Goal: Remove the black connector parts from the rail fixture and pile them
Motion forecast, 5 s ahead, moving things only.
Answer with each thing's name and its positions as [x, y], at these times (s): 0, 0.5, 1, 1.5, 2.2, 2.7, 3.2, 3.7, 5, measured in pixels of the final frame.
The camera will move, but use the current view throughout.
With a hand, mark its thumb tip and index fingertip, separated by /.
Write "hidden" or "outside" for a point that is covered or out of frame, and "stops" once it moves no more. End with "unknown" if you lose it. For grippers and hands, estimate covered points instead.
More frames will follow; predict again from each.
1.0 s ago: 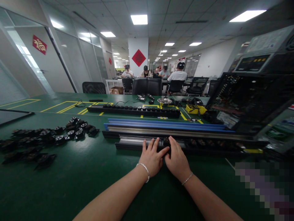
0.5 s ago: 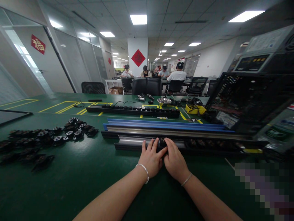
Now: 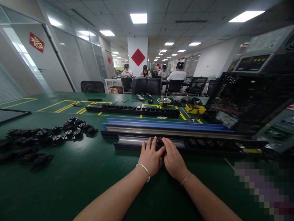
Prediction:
black plastic connector: [159, 143] [158, 142] [155, 141] [153, 141] [147, 141] [142, 140] [137, 140] [132, 139] [121, 138]
left hand: [161, 159]/[166, 143] [160, 157]/[164, 143] [157, 156]/[159, 143] [156, 154]/[158, 142] [149, 154]/[151, 141] [145, 155]/[147, 141] [138, 155]/[141, 141] [133, 154]/[137, 140] [128, 148]/[127, 138]
right hand: [168, 155]/[161, 139] [170, 153]/[167, 142] stops

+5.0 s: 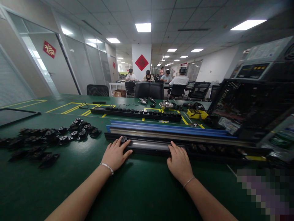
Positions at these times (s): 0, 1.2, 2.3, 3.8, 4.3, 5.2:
black plastic connector: [124, 140] [82, 143] [79, 145] stops
black plastic connector: [193, 147] [193, 147] [186, 146] [180, 146] [176, 145] [173, 146]
left hand: [131, 150]/[129, 140] [91, 142]/[88, 140] [129, 159]/[131, 145] [128, 157]/[132, 145] stops
right hand: [172, 156]/[168, 146] [172, 156]/[169, 146] [186, 148]/[184, 143] [179, 149]/[178, 141] [176, 149]/[175, 141] [176, 150]/[175, 146]

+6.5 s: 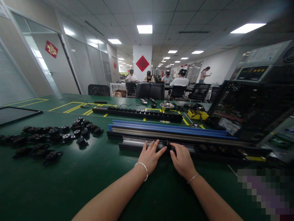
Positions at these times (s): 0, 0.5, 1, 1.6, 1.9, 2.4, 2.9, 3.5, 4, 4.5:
black plastic connector: [168, 145] [164, 144] [164, 144] [162, 144] [160, 143] [157, 143] [153, 143] [148, 142] [144, 141] [137, 140]
left hand: [159, 155]/[167, 147] [163, 155]/[171, 146] [165, 152]/[168, 145] [162, 152]/[166, 145] [161, 152]/[164, 145] [157, 152]/[161, 144] [153, 152]/[158, 143] [147, 152]/[152, 142] [142, 152]/[148, 142] [136, 152]/[142, 141]

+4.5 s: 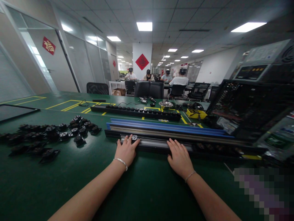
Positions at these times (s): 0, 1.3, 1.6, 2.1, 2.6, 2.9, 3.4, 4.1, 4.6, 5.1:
black plastic connector: [135, 139] [123, 137] [119, 136] [111, 136] [85, 143] [80, 142] [67, 140] stops
black plastic connector: [200, 147] [200, 147] [200, 147] [200, 147] [200, 147] [200, 147] [195, 144] [195, 144] [192, 144] [189, 145]
left hand: [134, 150]/[140, 140] [122, 148]/[127, 138] [118, 147]/[122, 138] [114, 146]/[114, 137] [91, 139]/[87, 138] [90, 135]/[87, 133] [130, 152]/[133, 142] [129, 155]/[134, 143] stops

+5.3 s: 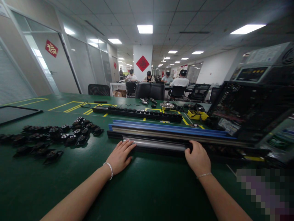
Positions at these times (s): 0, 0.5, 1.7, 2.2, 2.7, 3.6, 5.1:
black plastic connector: [189, 146] [186, 146] [176, 146] [170, 145] [168, 145] [163, 145] [159, 143]
left hand: [129, 156]/[136, 145] [129, 156]/[136, 145] [129, 156]/[136, 145] [129, 156]/[136, 144] [129, 156]/[136, 145] [133, 155]/[142, 146] [157, 151]/[164, 145]
right hand: [190, 148]/[189, 141] [186, 148]/[186, 141] [181, 150]/[179, 149] [176, 153]/[173, 150] [174, 155]/[171, 149] [168, 158]/[165, 148] [174, 156]/[169, 146]

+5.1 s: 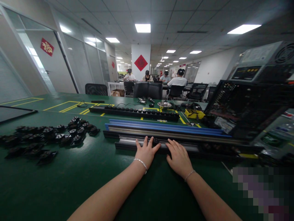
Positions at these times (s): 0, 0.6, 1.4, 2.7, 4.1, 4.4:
black plastic connector: [155, 142] [150, 141] [145, 141] [130, 138] [122, 137] [122, 137]
left hand: [153, 150]/[160, 144] [149, 149]/[154, 143] [143, 148]/[149, 142] [128, 149]/[134, 141] [129, 147]/[126, 140] [129, 145]/[127, 137]

